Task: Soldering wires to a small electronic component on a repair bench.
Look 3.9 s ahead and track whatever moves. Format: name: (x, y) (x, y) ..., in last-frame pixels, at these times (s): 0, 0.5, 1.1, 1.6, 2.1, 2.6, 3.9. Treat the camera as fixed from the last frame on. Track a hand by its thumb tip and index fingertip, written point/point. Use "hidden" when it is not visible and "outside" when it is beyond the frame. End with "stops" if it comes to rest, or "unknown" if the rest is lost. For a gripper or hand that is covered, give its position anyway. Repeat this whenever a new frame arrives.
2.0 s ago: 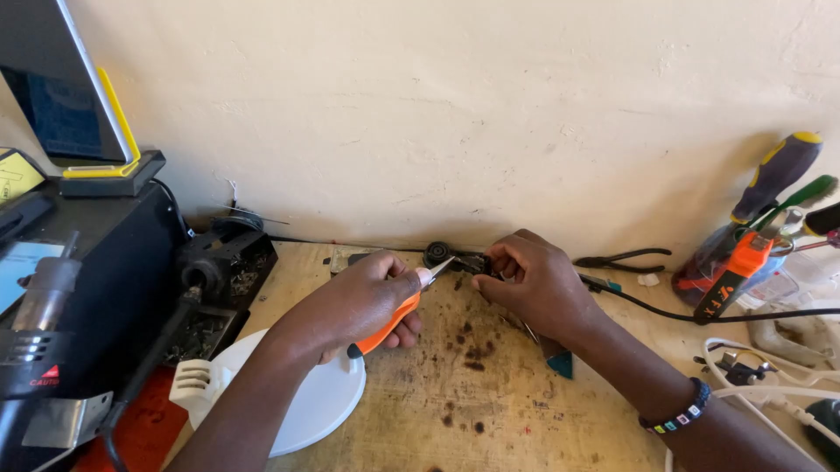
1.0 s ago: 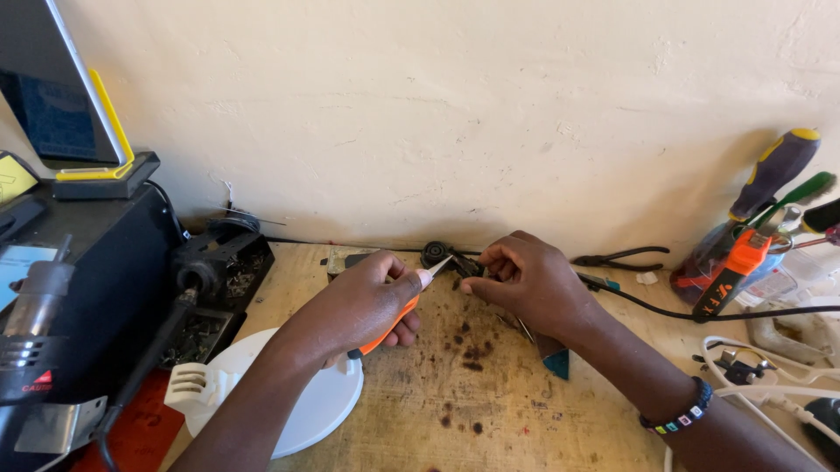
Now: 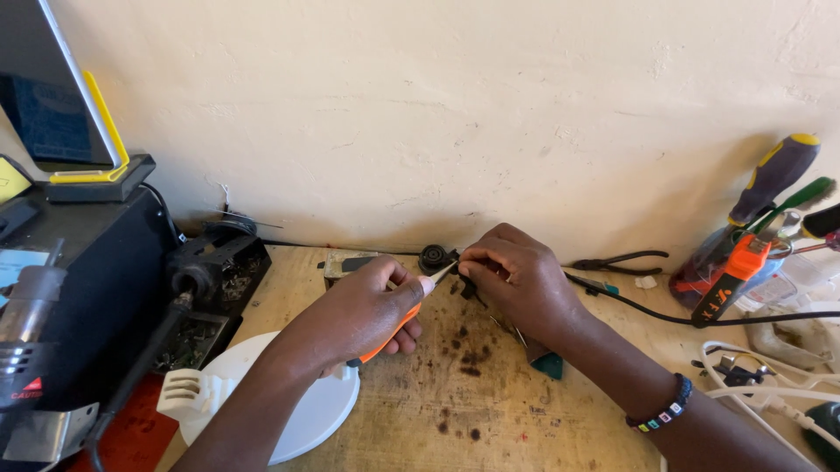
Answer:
orange-handled needle-nose pliers: (404, 315) (406, 317) (397, 317) (379, 308) (379, 302) (403, 281) (410, 269)
small black switch component: (466, 277) (468, 280) (461, 276) (450, 268) (468, 278) (457, 290) (449, 294)
left hand: (428, 279)/(418, 299) (427, 282)/(419, 301) (420, 283)/(413, 302) (404, 272)/(399, 293) (404, 274)/(399, 291) (411, 289)/(400, 299) (382, 316)/(394, 333)
right hand: (464, 263)/(459, 256) (467, 260)/(464, 258) (472, 254)/(466, 258) (467, 275)/(459, 280) (481, 291)/(470, 260) (477, 291)/(469, 256) (457, 323)/(458, 326)

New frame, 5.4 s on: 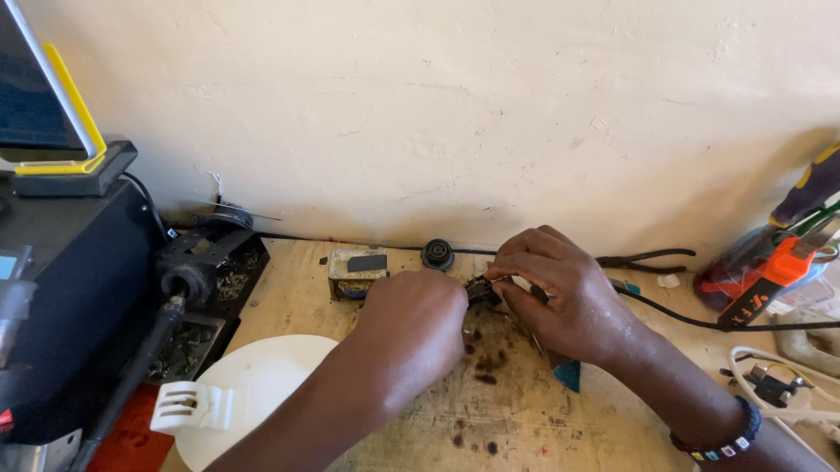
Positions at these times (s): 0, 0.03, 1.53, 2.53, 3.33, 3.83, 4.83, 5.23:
small black switch component: (480, 290) (481, 290) (489, 293) (471, 296) (471, 296) (474, 295) (499, 261) (504, 261)
metal tweezers with black grip: (535, 341) (535, 341) hidden (519, 302) (534, 230) (509, 285) (546, 257) (548, 257)
left hand: (434, 328)/(435, 337) (435, 328)/(435, 334) (480, 275)/(482, 272) (454, 259)/(463, 247) (446, 258)/(460, 249) (451, 258)/(467, 256) (469, 249)/(484, 249) (477, 251)/(489, 249)
right hand: (493, 282)/(485, 274) (493, 282)/(486, 274) (489, 272)/(488, 264) (505, 301)/(537, 311) (509, 238)/(496, 217) (484, 305)/(474, 271) (503, 278)/(505, 245) (504, 277)/(510, 245)

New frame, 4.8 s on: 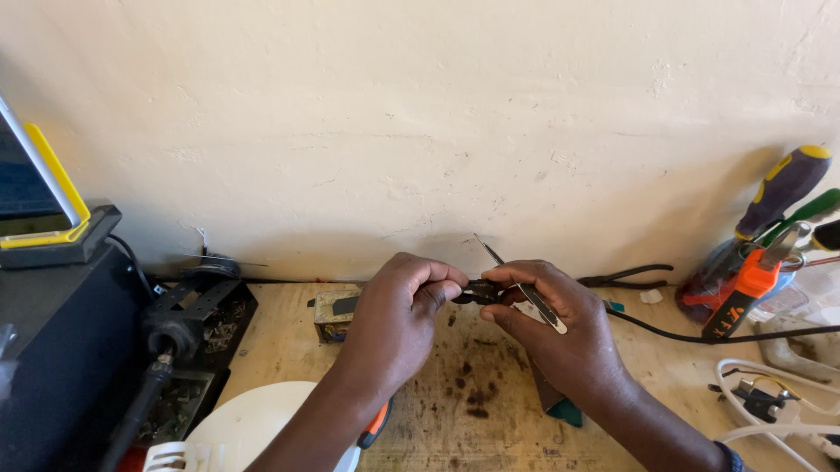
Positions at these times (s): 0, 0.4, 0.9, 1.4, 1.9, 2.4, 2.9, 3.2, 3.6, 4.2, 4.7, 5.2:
small black switch component: (480, 291) (485, 291) (481, 293) (476, 304) (484, 301) (483, 303) (478, 310) (478, 310) (478, 311) (479, 311) (482, 310) (483, 305)
metal tweezers with black grip: (524, 286) (525, 285) (519, 289) (512, 310) (518, 308) (524, 304) (516, 303) (512, 301) (509, 303) (510, 302) (514, 300) (512, 290)
left hand: (450, 281)/(465, 280) (458, 283)/(470, 280) (434, 308)/(458, 284) (441, 317)/(463, 289) (464, 301)/(478, 292) (471, 301)/(476, 292) (466, 301)/(466, 300) (465, 302)/(461, 304) (467, 301)/(465, 302) (468, 303)/(463, 299) (470, 303)/(462, 302) (473, 297)/(462, 298)
right hand: (485, 309)/(485, 276) (486, 308)/(489, 276) (482, 311)/(484, 276) (480, 305)/(478, 292) (492, 308)/(481, 304) (493, 304)/(486, 302) (485, 296)/(478, 290) (484, 297)/(477, 290) (482, 296)/(473, 290) (484, 299)/(473, 292) (492, 291)/(479, 285) (499, 291)/(483, 266)

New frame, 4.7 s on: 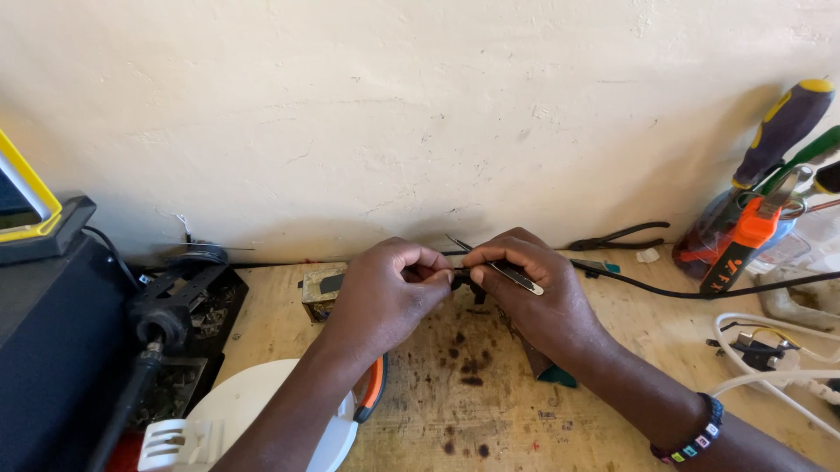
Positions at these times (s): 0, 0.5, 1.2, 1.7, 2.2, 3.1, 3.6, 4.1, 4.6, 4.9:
small black switch component: (469, 281) (469, 275) (582, 297) (472, 274) (462, 278) (468, 265) (466, 271) stops
metal tweezers with black grip: (500, 269) (496, 258) (147, 385) hidden hidden (481, 333) (469, 337) stops
left hand: (456, 274)/(449, 274) (458, 269)/(449, 270) (485, 257)/(317, 261) (457, 272)/(451, 285) (446, 275)/(446, 286) (446, 266)/(449, 264) (442, 271)/(445, 273) stops
right hand: (476, 261)/(463, 256) (482, 260)/(465, 236) (224, 374)/(171, 350) outside outside (471, 308)/(464, 328) stops

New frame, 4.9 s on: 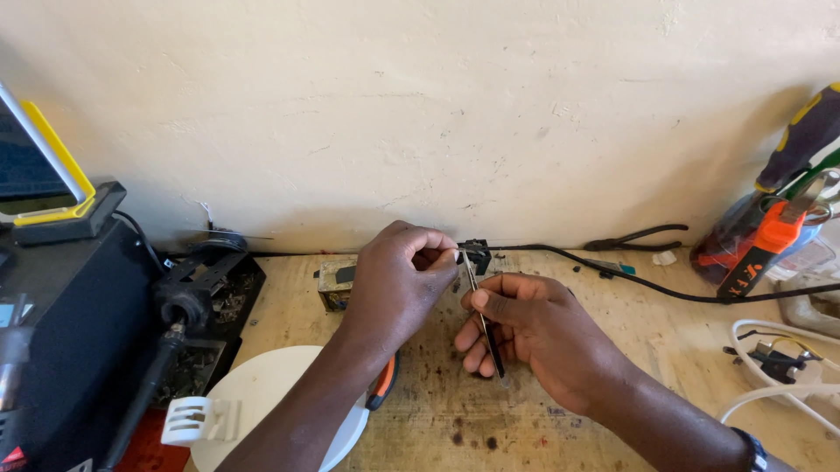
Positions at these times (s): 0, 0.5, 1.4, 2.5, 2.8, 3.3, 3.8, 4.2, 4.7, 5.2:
small black switch component: (475, 254) (476, 257) (479, 264) (472, 263) (471, 265) (477, 261) (482, 261) (477, 261) (480, 272) (484, 280)
metal tweezers with black grip: (483, 316) (483, 313) (484, 315) (491, 310) (502, 308) (494, 312) (480, 319) (460, 321) (460, 283) (463, 287)
left hand: (453, 255)/(454, 258) (451, 258)/(457, 261) (456, 264)/(462, 267) (441, 252)/(450, 249) (443, 253)/(451, 248) (458, 263)/(461, 277) (479, 270)/(481, 309) (469, 279)/(473, 304) (458, 279)/(475, 291) (460, 284)/(475, 299)
right hand: (476, 292)/(467, 309) (475, 291)/(470, 310) (476, 294)/(475, 309) (483, 288)/(477, 299) (492, 278)/(481, 291) (488, 288)/(479, 300) (481, 286)/(461, 305) (466, 292)/(452, 305) (518, 261)/(510, 253) (517, 267)/(508, 258)

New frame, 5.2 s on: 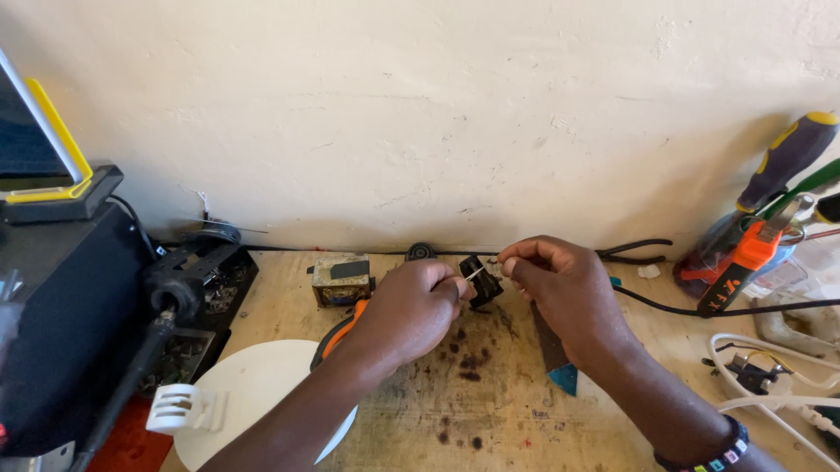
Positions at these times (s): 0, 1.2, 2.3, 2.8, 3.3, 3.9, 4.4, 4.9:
orange-handled needle-nose pliers: (350, 323) (350, 323) (350, 323) (350, 323) (363, 320) (378, 330) (406, 332) (423, 349)
small black switch component: (480, 281) (476, 281) (478, 298) (464, 268) (452, 263) (452, 265) (449, 261) (446, 260)
metal tweezers with black grip: (459, 287) (449, 281) (454, 293) (432, 264) (419, 257) stops
left hand: (457, 283)/(470, 299) (447, 274)/(460, 288) (450, 281)/(463, 312) (433, 266)/(444, 272) (414, 251)/(431, 269) (416, 253)/(434, 268) (411, 254)/(429, 267) (417, 253)/(426, 271)
right hand: (513, 270)/(503, 261) (625, 239)/(620, 250) (596, 267)/(591, 285) (521, 288)/(505, 277) (389, 404)/(337, 371) (351, 400)/(414, 348) (437, 349)/(450, 353) (460, 388)/(446, 350)

